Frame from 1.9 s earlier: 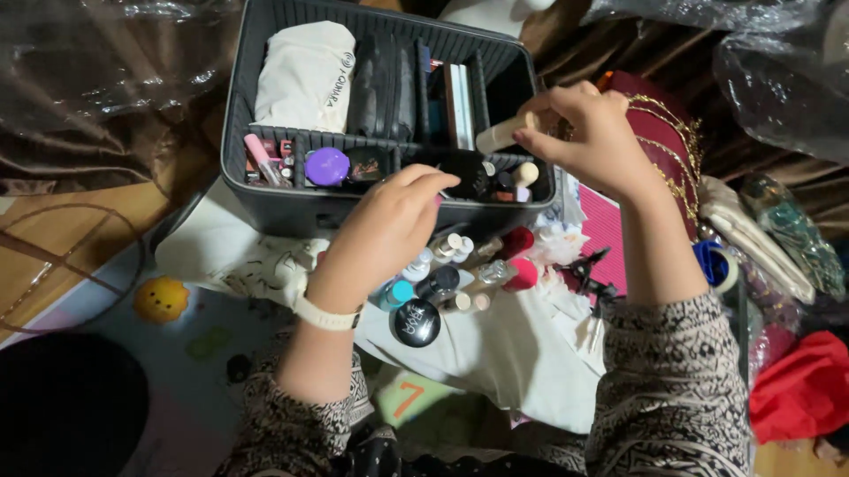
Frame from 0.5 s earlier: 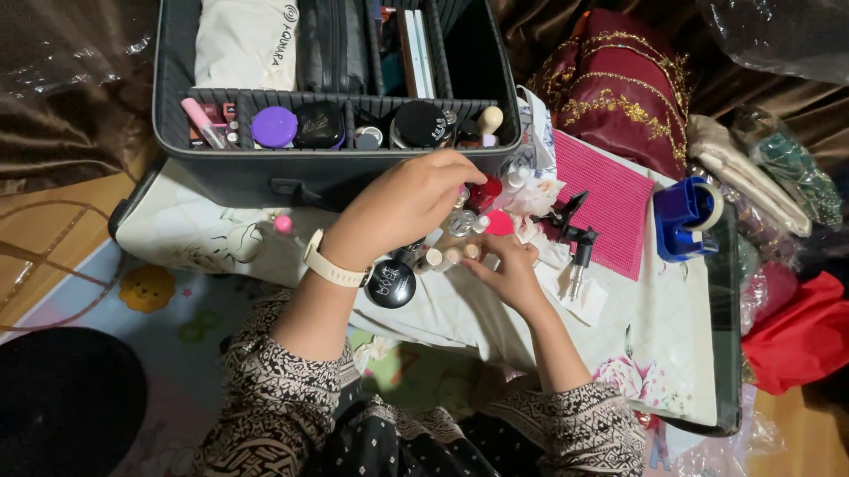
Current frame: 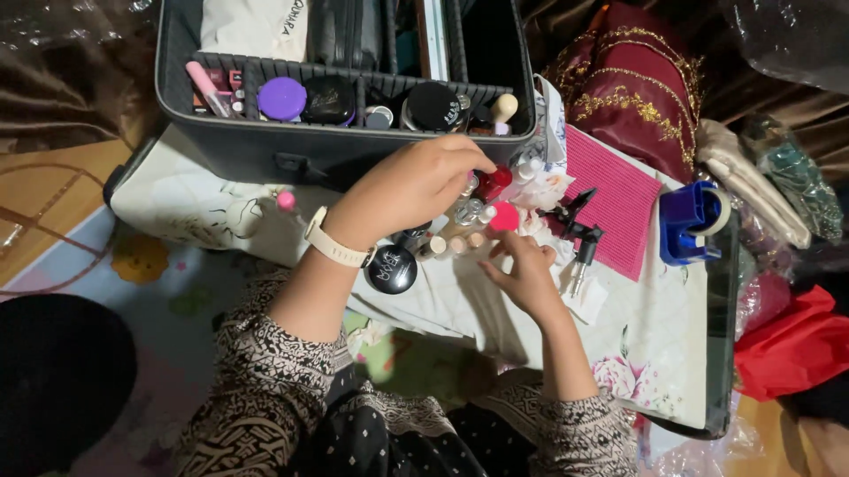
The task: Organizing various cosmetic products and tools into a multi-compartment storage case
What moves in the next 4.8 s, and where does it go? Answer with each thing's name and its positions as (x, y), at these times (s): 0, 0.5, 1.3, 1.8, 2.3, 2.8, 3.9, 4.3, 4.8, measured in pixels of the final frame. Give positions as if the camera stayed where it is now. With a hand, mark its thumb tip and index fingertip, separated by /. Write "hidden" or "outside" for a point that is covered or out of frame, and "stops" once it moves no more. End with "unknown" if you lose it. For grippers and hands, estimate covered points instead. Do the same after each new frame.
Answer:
brown makeup palette: hidden hidden (410, 19) (423, 30) (421, 26) (423, 11) (431, 13) outside (546, 226)
left hand: (459, 174)/(486, 176) (417, 148)/(449, 143) (369, 106)/(389, 93) (368, 106)/(386, 92) (371, 106)/(386, 95) (373, 104)/(383, 90) (370, 101)/(384, 87) (375, 100)/(392, 81) (476, 198)/(495, 203)
right hand: (483, 267)/(488, 239) (503, 250)/(502, 237) (416, 82)/(407, 78) (420, 95)/(422, 90) (405, 88)/(409, 82) (410, 54)/(404, 33) outside outside (576, 261)/(576, 262)

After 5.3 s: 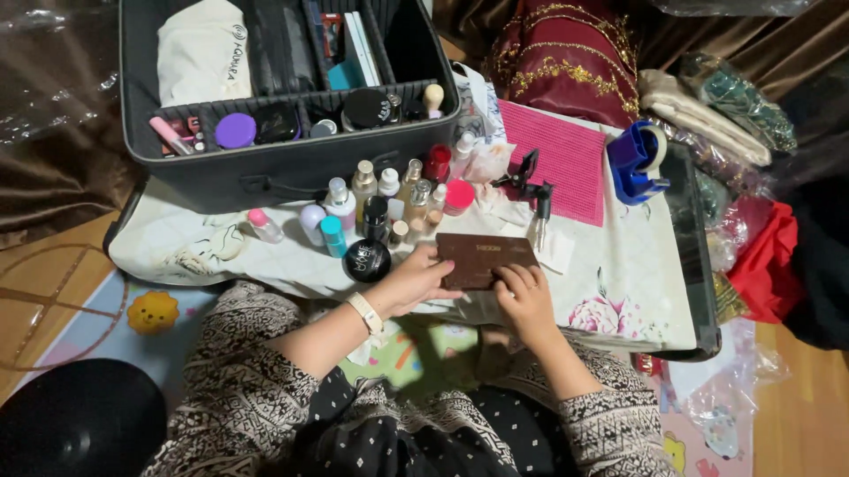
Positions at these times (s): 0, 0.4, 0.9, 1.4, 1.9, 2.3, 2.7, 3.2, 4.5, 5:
brown makeup palette: (486, 261) (485, 259) (476, 261) (466, 261) (453, 263) stops
white false eyelash box: (357, 49) (357, 49) (357, 49) (357, 49) (357, 49) (357, 49) (357, 49) (353, 46) (343, 46) outside
left hand: (452, 261)/(448, 253) (444, 262)/(438, 256) (456, 287)/(438, 254) (461, 301)/(438, 256) (375, 157)/(396, 129) (312, 121)/(328, 103) (314, 98)/(325, 84) (322, 111)/(336, 94) (317, 102)/(332, 89) (318, 94)/(325, 66)
right hand: (494, 285)/(495, 283) (482, 289)/(483, 278) (470, 293)/(467, 279) (482, 333)/(458, 277) (458, 234)/(450, 224) (391, 84)/(385, 79) (374, 72)/(374, 68) (363, 75)/(371, 71) (355, 69)/(370, 59) (437, 38)/(443, 14)

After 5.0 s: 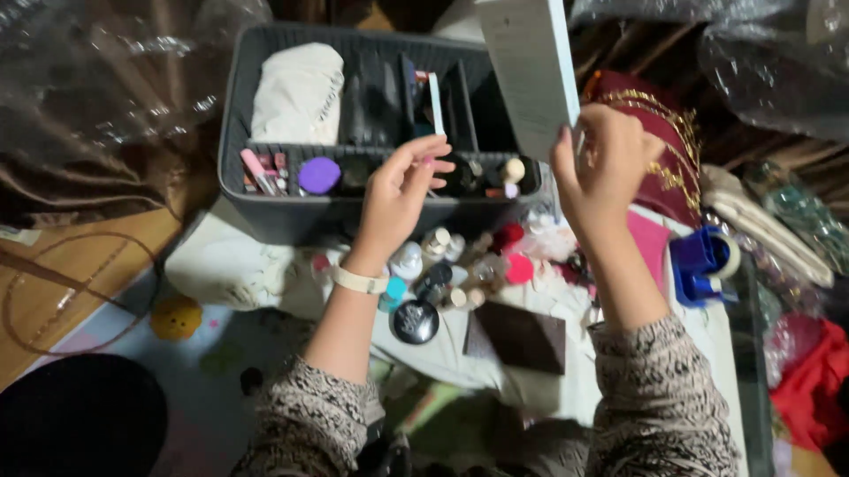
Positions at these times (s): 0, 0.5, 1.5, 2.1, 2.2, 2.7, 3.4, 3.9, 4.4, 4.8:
white false eyelash box: (531, 73) (560, 334) (524, 338) (518, 342) (518, 341) (506, 334) stops
left hand: (429, 164)/(443, 139) (509, 321)/(520, 283) (481, 375)/(489, 354) (518, 325)/(536, 314) (508, 296)/(528, 284) (440, 209)/(458, 192) (404, 165)/(416, 142) (404, 166)/(414, 148) stops
right hand: (558, 133)/(574, 115) (586, 367)/(585, 366) (542, 376)/(541, 370) (533, 368)/(532, 349) (532, 347)/(531, 331) (491, 217)/(488, 199) (445, 125)/(452, 119) (430, 147)/(451, 140) (437, 126)/(452, 131) (452, 115)/(461, 125)

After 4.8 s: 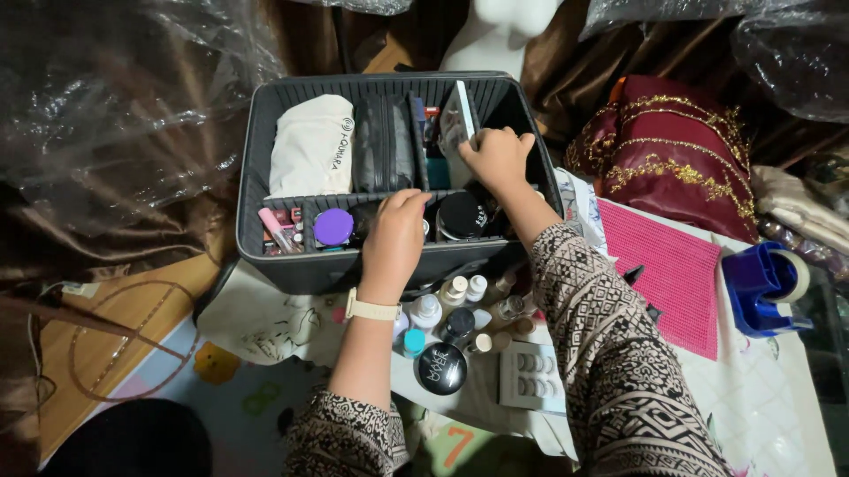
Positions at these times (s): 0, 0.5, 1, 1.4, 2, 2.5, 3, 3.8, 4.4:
white false eyelash box: (459, 130) (453, 134) (503, 113) (573, 277) (582, 376) (564, 370) (558, 368) (552, 379) (552, 379)
left hand: (422, 209)/(430, 196) (422, 210)/(429, 196) (425, 215)/(432, 190) (502, 282)/(486, 234) (533, 386)/(516, 338) (534, 403)/(503, 354) (536, 425)/(512, 361) (575, 428)/(601, 414) (405, 244)/(433, 234)
right hand: (465, 148)/(476, 156) (460, 156)/(474, 160) (539, 149)/(540, 136) (634, 307)/(625, 285) (629, 402)/(627, 339) (604, 425)/(599, 344) (595, 415)/(589, 337) (585, 377)/(580, 346) (556, 267)/(543, 256)

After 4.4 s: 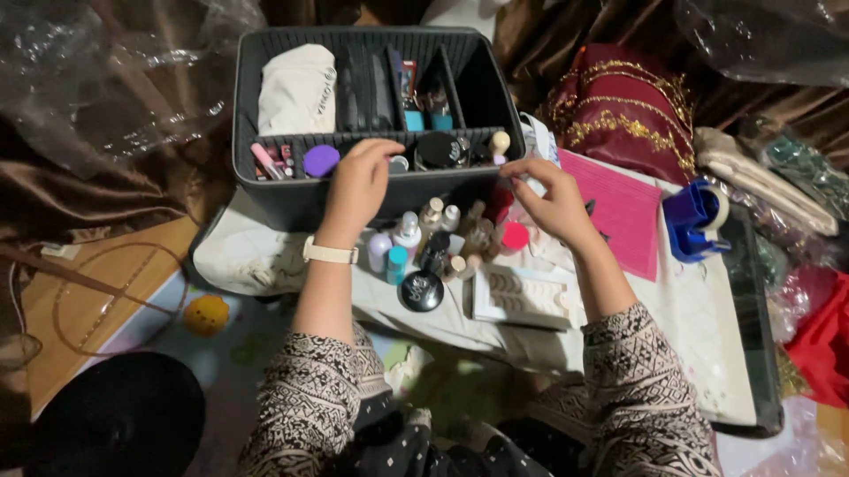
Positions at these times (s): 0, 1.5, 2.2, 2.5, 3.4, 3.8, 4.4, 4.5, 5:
metal mixing palette: hidden hidden hidden (443, 86) (505, 158) (548, 257) (529, 296) stops
left hand: (381, 161)/(406, 152) (408, 139)/(422, 127) (408, 134)/(421, 125) (411, 134)/(418, 121) (443, 164)/(440, 130) (497, 258)/(502, 227) (490, 311)/(489, 288) (486, 309)/(484, 288) (492, 305)/(496, 288)
right hand: (513, 185)/(502, 175) (442, 117)/(446, 102) (440, 120)/(451, 116) (440, 97)/(449, 99) (555, 164)/(553, 176) (593, 249)/(590, 259) (560, 279)/(564, 284) (554, 280)/(560, 283) (548, 271)/(556, 269)

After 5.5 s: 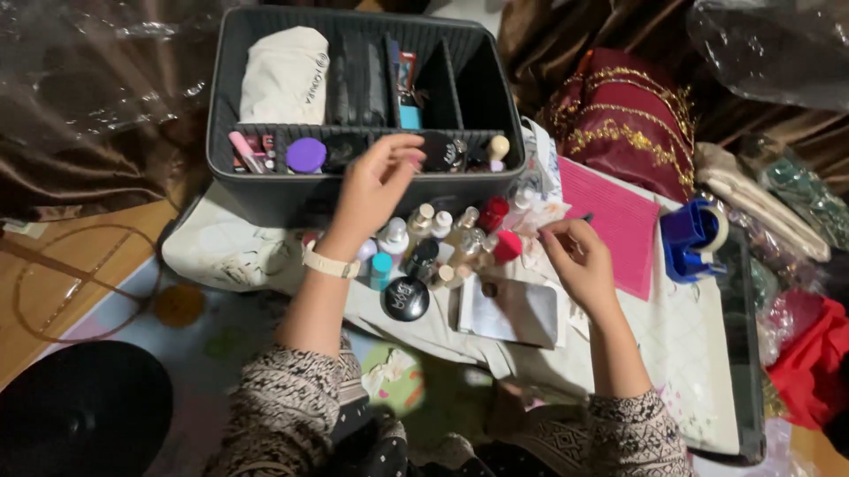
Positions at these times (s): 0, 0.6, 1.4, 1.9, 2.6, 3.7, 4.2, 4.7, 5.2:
small teal packet: (410, 118) (410, 118) (410, 118) hidden hidden (453, 73) (545, 252) (561, 282) (566, 284)
left hand: (410, 166)/(421, 140) (376, 125)/(391, 113) (373, 121)/(383, 116) (375, 122)/(383, 114) (370, 119)/(381, 112) (375, 147)/(388, 127) (498, 261)/(515, 249) (528, 296)/(549, 287) (515, 282)/(523, 284)
right hand: (542, 238)/(543, 232) (423, 109)/(419, 100) (418, 169)/(419, 164) (413, 136)/(405, 107) (387, 108)/(403, 118) (441, 76)/(458, 48) (528, 249)/(554, 241) (566, 279)/(577, 278) (572, 287)/(582, 276)

